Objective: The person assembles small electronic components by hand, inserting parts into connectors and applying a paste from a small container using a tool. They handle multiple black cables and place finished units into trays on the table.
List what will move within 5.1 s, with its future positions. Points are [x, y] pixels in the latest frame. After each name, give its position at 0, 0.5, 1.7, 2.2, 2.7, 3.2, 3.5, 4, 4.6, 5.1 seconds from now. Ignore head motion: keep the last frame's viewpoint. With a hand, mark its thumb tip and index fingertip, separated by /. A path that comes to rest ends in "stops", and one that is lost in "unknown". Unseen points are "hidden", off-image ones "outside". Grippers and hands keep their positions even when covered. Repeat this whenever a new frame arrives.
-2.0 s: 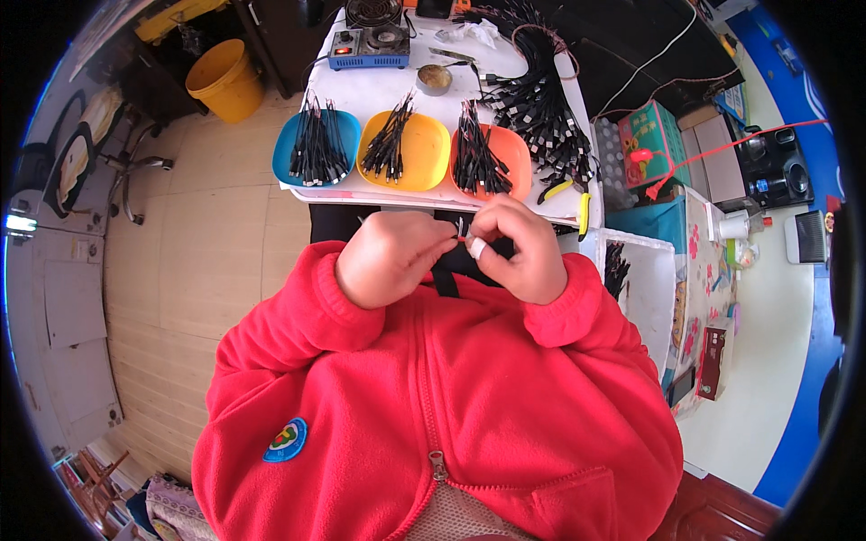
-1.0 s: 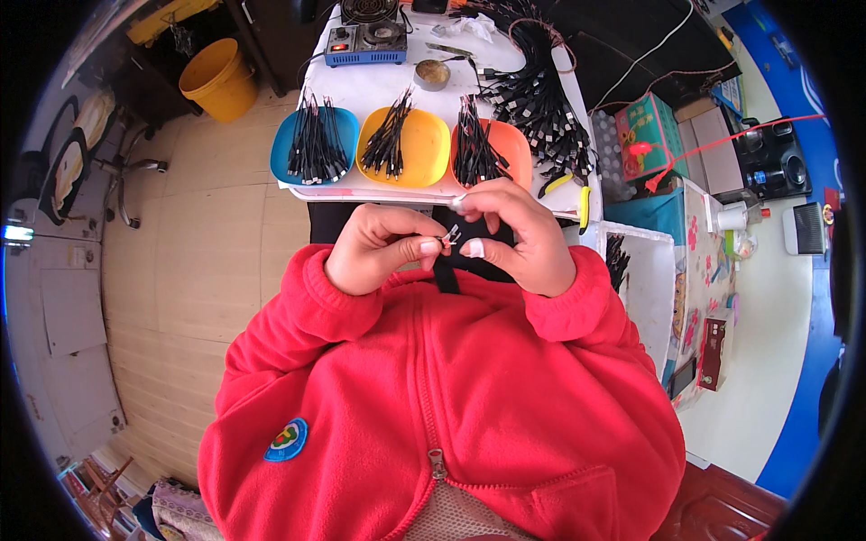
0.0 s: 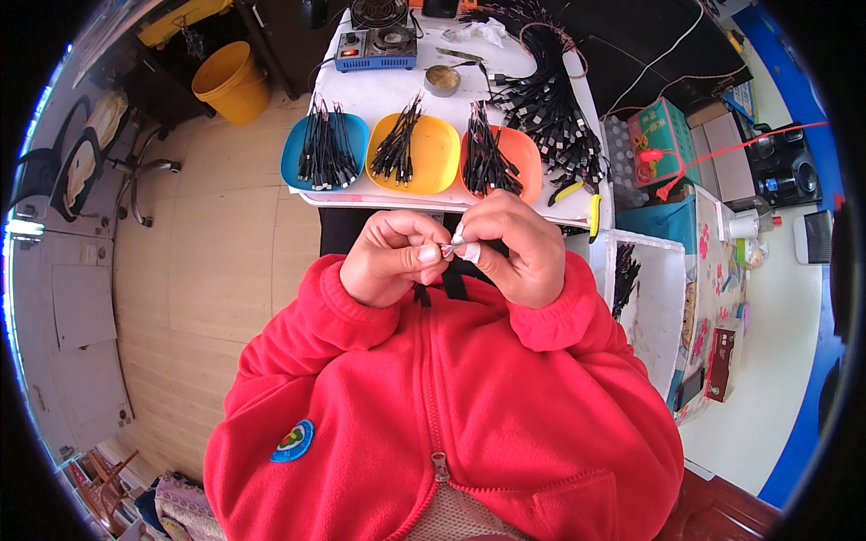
black multi-head cable assembly: [447, 252] [449, 259] [443, 267] [453, 267] [460, 293] [456, 259] [463, 207] [359, 183] [351, 188] [351, 196]
left hand: [431, 252]/[443, 246] [435, 259]/[442, 252] [432, 266]/[439, 261] [440, 265]/[447, 261] [447, 285]/[464, 285] [441, 261]/[453, 252] [449, 210]/[460, 205] [428, 81]/[429, 81] [427, 87]/[427, 87] [389, 59]/[390, 54]
right hand: [462, 247]/[468, 238] [464, 252]/[469, 245] [469, 269]/[473, 247] [467, 269]/[458, 272] [472, 290]/[475, 285] [467, 263]/[476, 250] [474, 210]/[483, 194] [472, 190]/[464, 186] [478, 185]/[472, 179] [476, 192]/[470, 185]

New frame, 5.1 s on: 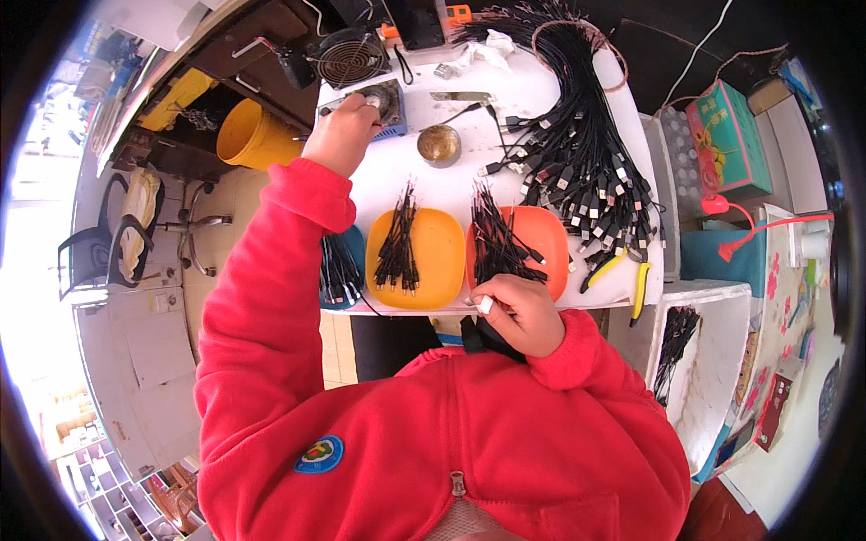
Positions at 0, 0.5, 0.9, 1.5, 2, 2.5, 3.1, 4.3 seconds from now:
black multi-head cable assembly: [365, 300] [361, 309] [361, 307] [434, 281] [754, 488] [670, 330] hidden hidden
left hand: [374, 129]/[373, 123] [351, 107]/[353, 104] [348, 108]/[356, 103] [419, 294]/[420, 286] [443, 370]/[456, 321] [372, 323]/[378, 307] [340, 229]/[329, 224] [316, 214]/[313, 211]
right hand: [484, 303]/[477, 296] [483, 303]/[474, 295] [481, 300]/[472, 292] [434, 358]/[436, 292] [750, 492]/[754, 470] [665, 332]/[671, 341] [675, 321]/[680, 322] [425, 241]/[438, 245]

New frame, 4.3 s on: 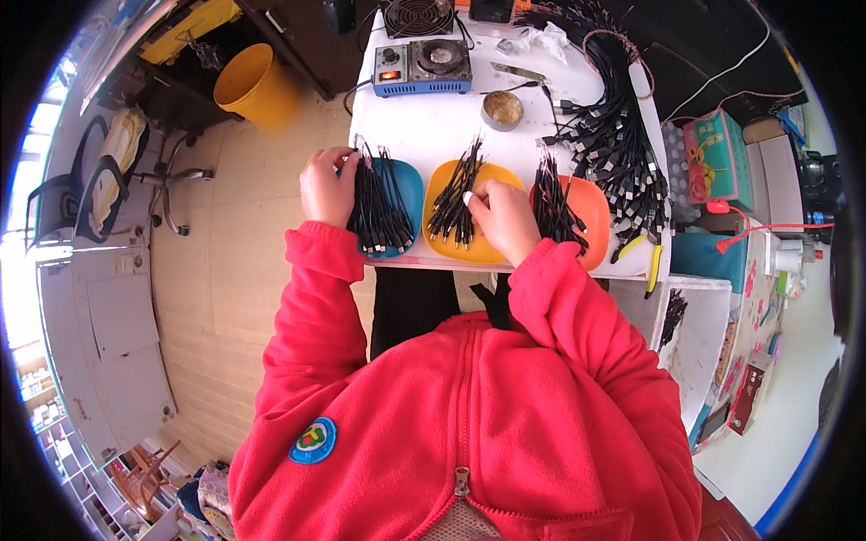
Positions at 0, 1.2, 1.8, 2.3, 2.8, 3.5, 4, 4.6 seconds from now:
short black connector cable: [355, 173] [492, 346] [518, 322] [522, 327] [519, 323] [515, 327] [523, 339] [518, 333]
short black connector cable: [463, 203] [499, 336] hidden hidden hidden hidden hidden hidden
left hand: [353, 157]/[348, 154] [502, 311]/[521, 310] [506, 321]/[510, 315] [513, 330]/[524, 326] [508, 330]/[516, 323] [502, 325]/[514, 324] [510, 344]/[522, 347] [507, 339]/[521, 332]
right hand: [469, 200]/[479, 206] [503, 333]/[513, 328] [536, 335]/[543, 324] [540, 332]/[539, 320] [534, 328]/[532, 318] [536, 338]/[535, 327] [540, 336]/[534, 322] [532, 327]/[526, 316]

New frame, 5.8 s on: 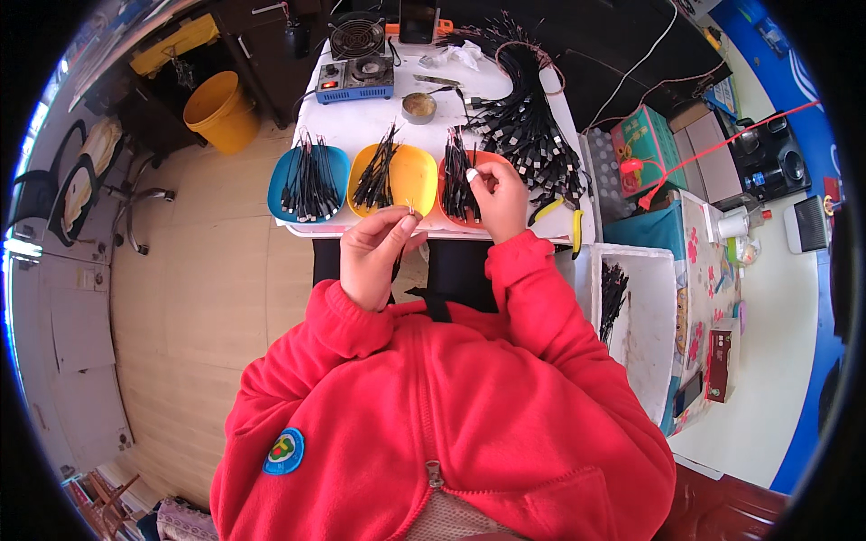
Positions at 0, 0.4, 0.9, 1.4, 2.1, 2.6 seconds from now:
short black connector cable: [402, 243] [431, 256] [454, 250] [459, 263] [440, 239] [425, 224]
short black connector cable: [468, 183] [443, 236] [460, 243] [463, 260] hidden hidden
left hand: [406, 222]/[413, 211] [433, 222]/[441, 208] [450, 253]/[457, 243] [450, 265]/[463, 262] [434, 243]/[445, 244] [420, 231]/[433, 236]
right hand: [471, 176]/[478, 173] [443, 257]/[444, 252] [470, 248]/[472, 237] [472, 257]/[461, 246] [495, 181]/[486, 189] [572, 142]/[569, 147]

